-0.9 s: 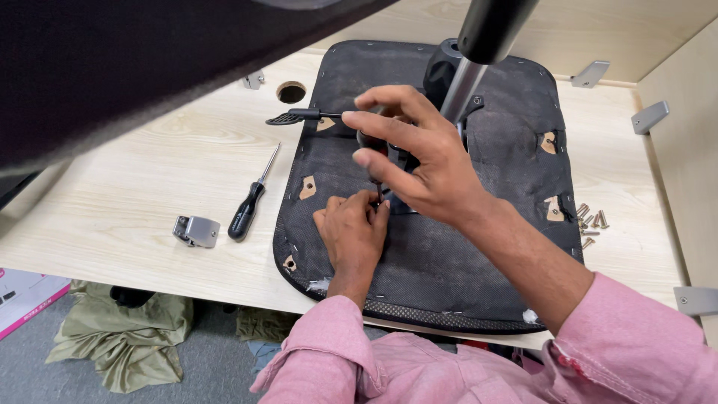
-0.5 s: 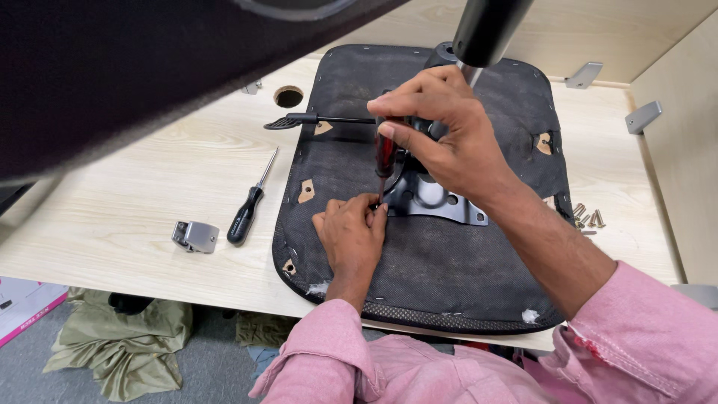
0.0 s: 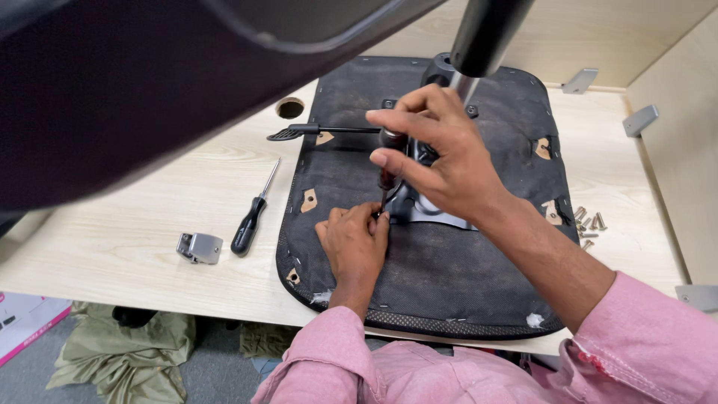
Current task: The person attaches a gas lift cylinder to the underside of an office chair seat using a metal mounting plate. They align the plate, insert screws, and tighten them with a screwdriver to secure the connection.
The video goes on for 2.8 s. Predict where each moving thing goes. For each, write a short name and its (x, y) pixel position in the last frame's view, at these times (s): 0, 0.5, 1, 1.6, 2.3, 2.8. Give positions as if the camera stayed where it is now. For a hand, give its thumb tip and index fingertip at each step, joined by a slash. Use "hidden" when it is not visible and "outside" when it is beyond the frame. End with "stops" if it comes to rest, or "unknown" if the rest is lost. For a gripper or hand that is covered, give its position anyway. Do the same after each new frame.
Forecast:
red-handled screwdriver: (389, 163) (383, 170) (393, 161) (396, 156) (407, 174) (393, 174)
right hand: (375, 160)/(371, 120) (362, 162)/(356, 138) (400, 143)/(381, 110) (400, 144)/(384, 100) (404, 165)/(397, 131) (391, 172)/(385, 147)

